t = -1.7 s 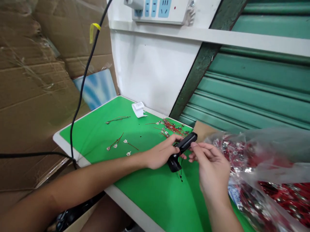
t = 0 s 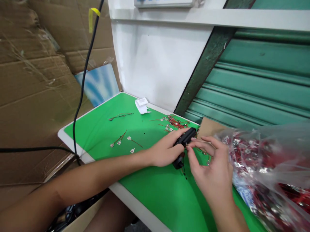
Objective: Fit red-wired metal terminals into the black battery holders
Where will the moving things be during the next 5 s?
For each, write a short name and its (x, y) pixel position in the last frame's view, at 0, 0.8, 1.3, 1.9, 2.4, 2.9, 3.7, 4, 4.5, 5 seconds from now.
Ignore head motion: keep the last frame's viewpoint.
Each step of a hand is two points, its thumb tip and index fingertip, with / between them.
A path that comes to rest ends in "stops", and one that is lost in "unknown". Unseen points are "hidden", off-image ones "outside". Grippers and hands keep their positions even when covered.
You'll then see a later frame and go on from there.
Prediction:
black battery holder: (183, 146) (184, 147) (182, 147) (184, 144) (189, 145) (188, 146) (188, 147) (188, 147) (170, 125) (167, 121)
red-wired metal terminal: (187, 146) (188, 147) (188, 146) (188, 147) (191, 151) (186, 152) (184, 153) (185, 153) (175, 132) (172, 127)
left hand: (185, 148)/(195, 131) (186, 148)/(196, 134) (186, 147)/(194, 132) (185, 151)/(192, 128) (191, 147)/(197, 125) (188, 147)/(199, 132) (186, 149)/(198, 138) (186, 150)/(195, 141) (173, 122)/(172, 116) (168, 118)/(172, 111)
right hand: (189, 147)/(200, 137) (189, 147)/(200, 143) (189, 146)/(199, 144) (187, 148)/(194, 145) (197, 143)/(215, 130) (187, 146)/(200, 129) (185, 146)/(198, 131) (185, 148)/(198, 131) (191, 145)/(191, 144) (185, 142)/(182, 143)

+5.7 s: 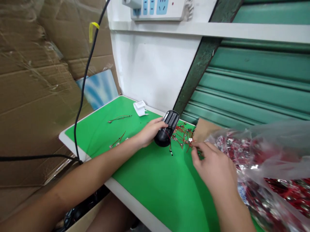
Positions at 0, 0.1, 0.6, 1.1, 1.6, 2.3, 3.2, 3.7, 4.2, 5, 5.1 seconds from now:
black battery holder: (167, 128) (167, 129) (174, 137) (174, 140) (172, 137) (175, 146) (175, 146) (175, 146) (175, 145) (179, 143) (179, 143)
red-wired metal terminal: (169, 135) (169, 136) (173, 142) (170, 144) (172, 142) (176, 150) (176, 150) (177, 150) (176, 149) hidden hidden
red-wired metal terminal: (190, 140) (191, 141) (188, 142) (187, 148) (192, 146) (186, 141) (186, 141) (184, 141) (183, 143) (183, 150) (182, 150)
left hand: (169, 126)/(174, 123) (170, 127)/(174, 124) (175, 134)/(185, 139) (174, 135)/(181, 143) (176, 132)/(175, 135) (188, 142)/(176, 145) (184, 141)/(177, 144) (184, 141)/(178, 143) (184, 139)/(176, 143) (182, 145)/(186, 135) (182, 145)/(186, 136)
right hand: (194, 148)/(192, 147) (196, 146)/(193, 144) (190, 144)/(187, 141) (187, 144)/(184, 146) (191, 140)/(193, 143) (180, 143)/(181, 144) (183, 143)/(183, 143) (182, 143)/(180, 144) (182, 143)/(180, 144) (183, 144)/(191, 126) (183, 144)/(191, 127)

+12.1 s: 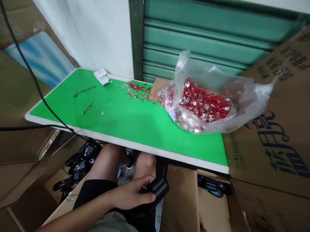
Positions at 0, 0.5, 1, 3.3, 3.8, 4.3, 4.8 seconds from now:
black battery holder: (155, 191) (130, 149) (127, 108) (125, 111) (125, 110) (117, 109) (109, 103)
black battery holder: hidden hidden (171, 153) (153, 109) stops
bunch of black battery holders: hidden hidden hidden hidden hidden (176, 167) (124, 103)
left hand: (156, 199)/(158, 190) (131, 148)/(137, 137) (127, 110)/(126, 100) (120, 114)/(123, 109) (119, 113)/(123, 109) (113, 111)/(117, 106) (109, 106)/(111, 100)

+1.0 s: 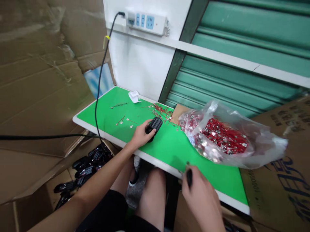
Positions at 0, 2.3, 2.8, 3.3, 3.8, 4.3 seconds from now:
black battery holder: (154, 128) (152, 130) (152, 129) (145, 127) (139, 121) (141, 124)
black battery holder: (189, 178) (177, 133) stops
bunch of black battery holders: hidden hidden hidden (202, 193) (152, 123) (155, 124)
left hand: (155, 130)/(153, 120) (148, 132)/(150, 127) (147, 131)/(150, 127) (142, 128)/(145, 124) (140, 123)/(141, 118) (149, 132)/(143, 118)

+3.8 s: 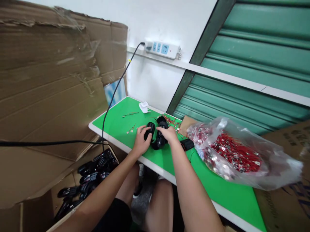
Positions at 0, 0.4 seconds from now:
left hand: (150, 134)/(151, 128) (158, 143)/(153, 128)
right hand: (157, 128)/(161, 131) (164, 143)/(174, 134)

